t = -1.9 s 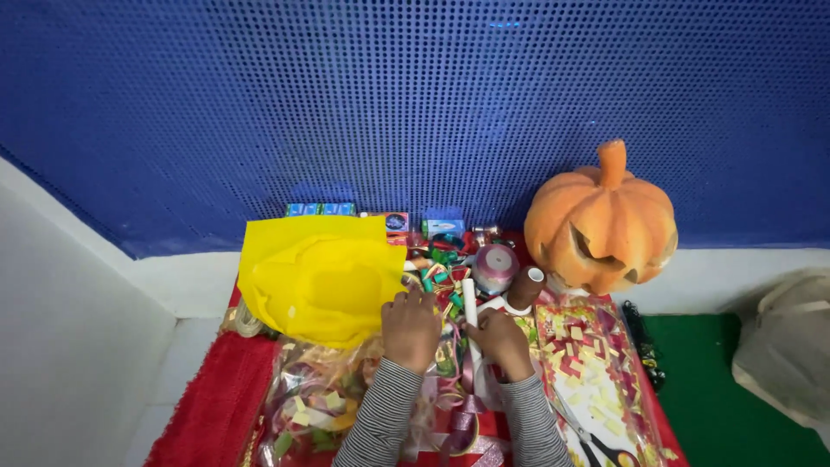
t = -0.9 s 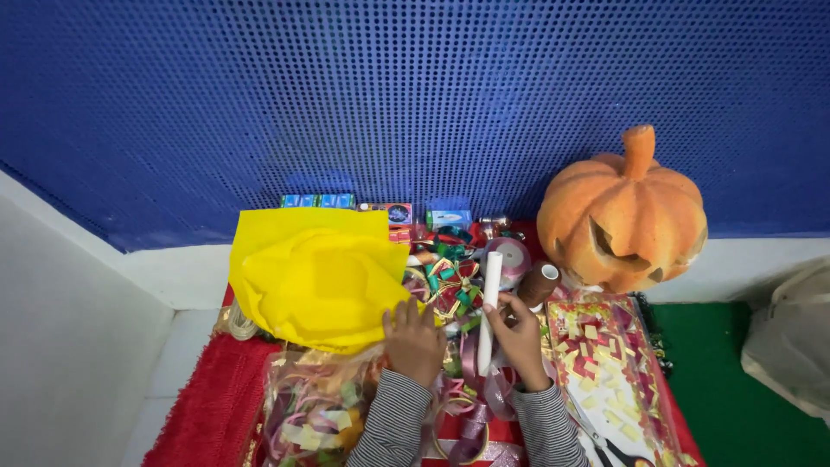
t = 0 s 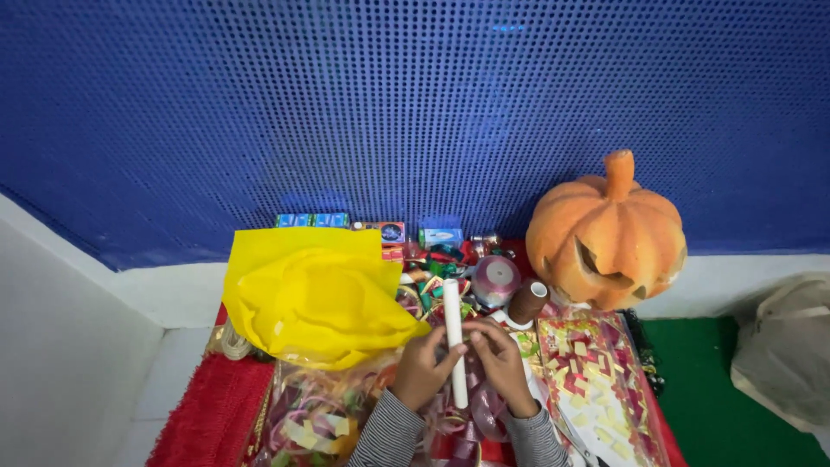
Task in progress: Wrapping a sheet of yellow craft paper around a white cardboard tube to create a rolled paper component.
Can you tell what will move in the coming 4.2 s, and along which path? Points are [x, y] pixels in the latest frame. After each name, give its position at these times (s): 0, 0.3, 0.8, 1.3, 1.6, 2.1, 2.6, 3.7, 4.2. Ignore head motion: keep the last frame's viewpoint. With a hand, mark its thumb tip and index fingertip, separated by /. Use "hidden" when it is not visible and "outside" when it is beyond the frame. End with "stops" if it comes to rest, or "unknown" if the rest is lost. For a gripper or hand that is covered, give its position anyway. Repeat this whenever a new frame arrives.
white cardboard tube: [456, 342] [401, 322] [325, 340] [349, 305] [336, 308] [365, 313] [371, 299] [354, 301] [426, 310]
yellow craft paper piece: [353, 326] [353, 326] [364, 323] [350, 323] [358, 324] [351, 319] [378, 312] [451, 294] [471, 310]
left hand: [464, 344]/[462, 332] [398, 318]/[402, 303] [305, 323]/[335, 314] [346, 282]/[367, 278] [344, 285]/[345, 289] [385, 307]/[369, 305] [383, 288]/[380, 289] [384, 291]/[352, 272] [460, 319]/[424, 274]
right hand: [474, 334]/[462, 325] [460, 312]/[451, 306] [416, 313]/[407, 313] [417, 338]/[404, 337] [407, 314]/[403, 302] [392, 321]/[391, 305] [411, 318]/[412, 289] [508, 267]/[509, 257] [486, 283]/[486, 268]

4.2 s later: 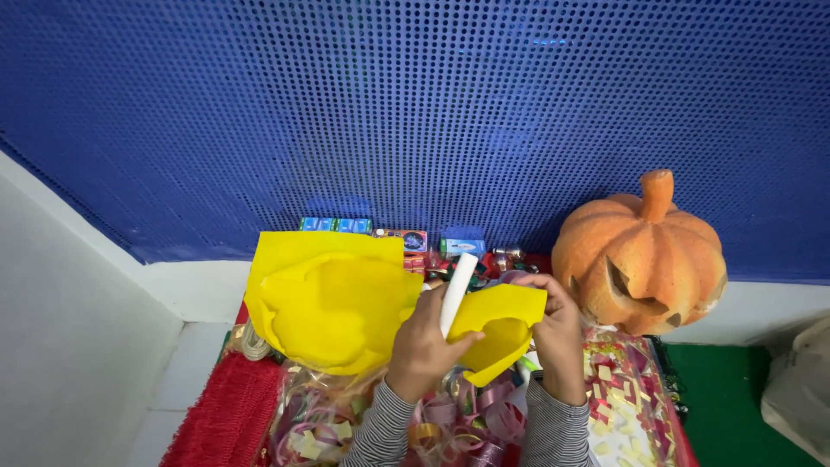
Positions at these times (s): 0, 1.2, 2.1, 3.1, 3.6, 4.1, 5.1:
white cardboard tube: [447, 322] [380, 305] [455, 345] [460, 342] [462, 340] [496, 309] [518, 314]
yellow craft paper piece: [495, 326] [493, 327] [532, 311] [497, 335] [493, 340] [485, 339] [474, 338]
left hand: [482, 334]/[447, 285] [395, 294]/[378, 272] [472, 354]/[465, 306] [470, 350]/[471, 305] [469, 351]/[477, 297] [439, 340]/[436, 281] [426, 337]/[435, 307]
right hand: [511, 298]/[513, 283] [578, 285]/[577, 277] [610, 308]/[614, 291] [479, 321]/[480, 319] [483, 313]/[491, 316] [538, 292]/[541, 281] [488, 300]/[509, 280]

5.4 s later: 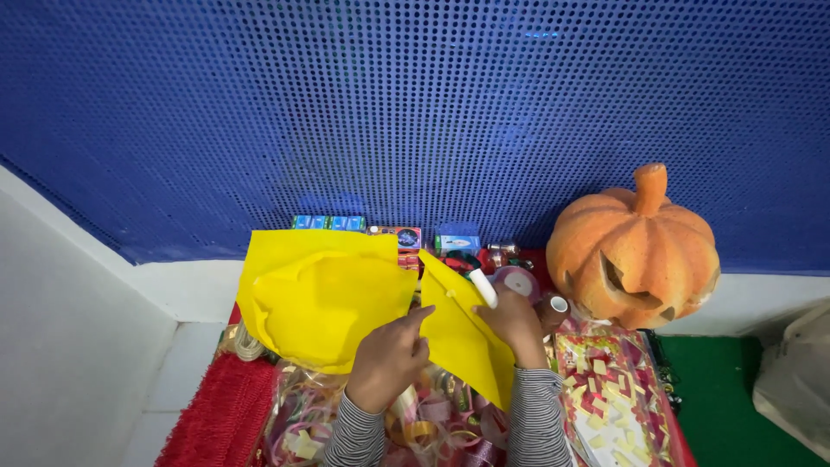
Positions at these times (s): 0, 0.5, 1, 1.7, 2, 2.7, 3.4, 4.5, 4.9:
white cardboard tube: [503, 311] [506, 322] [518, 323] [510, 336] [510, 336] [514, 337] [670, 384] [646, 380] [644, 367]
yellow craft paper piece: [464, 333] [460, 345] [468, 353] [463, 362] [462, 369] [462, 371] [446, 351] stops
left hand: [422, 336]/[432, 306] [437, 313]/[425, 275] [444, 308]/[417, 340] [457, 324]/[455, 335] [456, 322]/[457, 334] [460, 324]/[433, 346] [408, 309]/[400, 307] [422, 310]/[399, 290] [404, 308]/[397, 291]
right hand: [476, 308]/[486, 296] [478, 320]/[482, 312] [488, 299]/[487, 280] [477, 323]/[472, 312] [480, 321]/[471, 312] [480, 320]/[478, 319] [642, 371]/[640, 358] [597, 361]/[598, 348] [599, 352]/[595, 332]

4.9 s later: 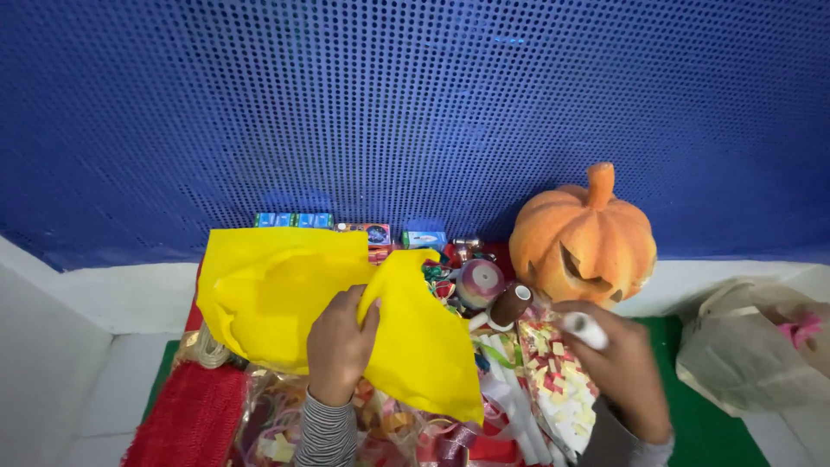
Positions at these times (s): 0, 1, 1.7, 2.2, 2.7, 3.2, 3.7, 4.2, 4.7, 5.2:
white cardboard tube: [600, 341] [536, 306] [527, 311] [490, 312] [473, 313] [471, 317] [471, 317] [466, 315] [480, 308] [622, 376]
yellow craft paper piece: [419, 341] [414, 308] [407, 309] [396, 358] [371, 354] [358, 356] [361, 355] [356, 355] [351, 354] [357, 336]
left hand: [380, 301]/[371, 285] [323, 298]/[308, 272] [325, 295]/[323, 284] [452, 323]/[431, 311] [440, 325]/[436, 324] [435, 325]/[432, 325] [436, 319]/[425, 325] [434, 318]/[429, 320] [424, 320]/[422, 321] [406, 309]/[404, 313]
right hand: [561, 331]/[557, 314] [525, 279]/[513, 274] [504, 286]/[501, 284] [464, 296]/[460, 294] [445, 308]/[442, 308] [444, 311]/[440, 311] [435, 312]/[441, 312] [436, 304]/[437, 306] [451, 298]/[450, 300] [591, 352]/[591, 351]

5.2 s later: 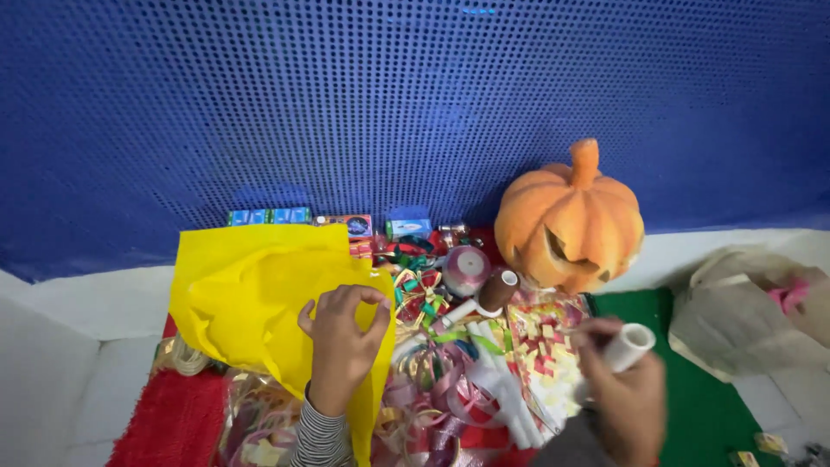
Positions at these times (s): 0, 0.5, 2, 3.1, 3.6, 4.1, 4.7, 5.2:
white cardboard tube: [611, 362] [632, 374] [483, 334] [570, 313] [591, 307] [561, 313] [449, 317] [439, 299]
yellow craft paper piece: [337, 335] [345, 341] [385, 347] [469, 352] [459, 348] [424, 367] [404, 379] [405, 369]
left hand: [387, 304]/[385, 308] [395, 312]/[393, 312] [415, 309]/[413, 312] [420, 316]/[432, 288] [357, 298]/[361, 295] [356, 306]/[355, 325] [388, 307]/[389, 315] [369, 301]/[369, 294]
right hand: [579, 338]/[579, 337] [611, 364]/[617, 364] [441, 348]/[464, 302] [536, 299]/[534, 293] [564, 287]/[558, 284] [527, 294]/[531, 281] [414, 318]/[420, 320] [426, 306]/[431, 309]

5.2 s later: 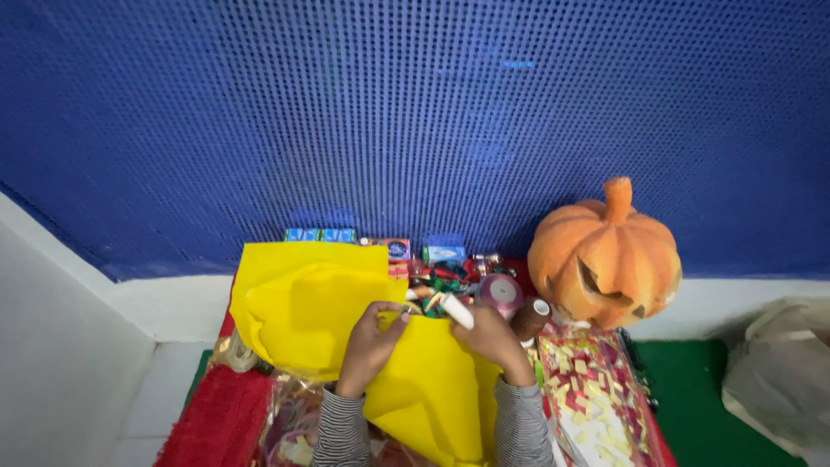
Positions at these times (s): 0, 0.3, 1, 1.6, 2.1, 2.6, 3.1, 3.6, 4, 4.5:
white cardboard tube: [469, 323] [475, 330] [522, 352] [689, 430] [491, 441] [339, 450] [383, 429] [380, 434] [381, 430] [396, 443]
yellow craft paper piece: [433, 387] [438, 400] [454, 410] [536, 397] [433, 439] outside outside outside outside outside
loose pink satin ribbon: [472, 442] [472, 442] [472, 442] [472, 442] [472, 442] [472, 442] [479, 460] [489, 446] [486, 460] [490, 429]
left hand: [404, 316]/[404, 311] [397, 338]/[401, 327] [377, 343]/[383, 366] [365, 354]/[376, 325] unknown
right hand: [456, 328]/[460, 332] [455, 334]/[460, 325] [501, 346]/[501, 341] [656, 396]/[661, 392] unknown

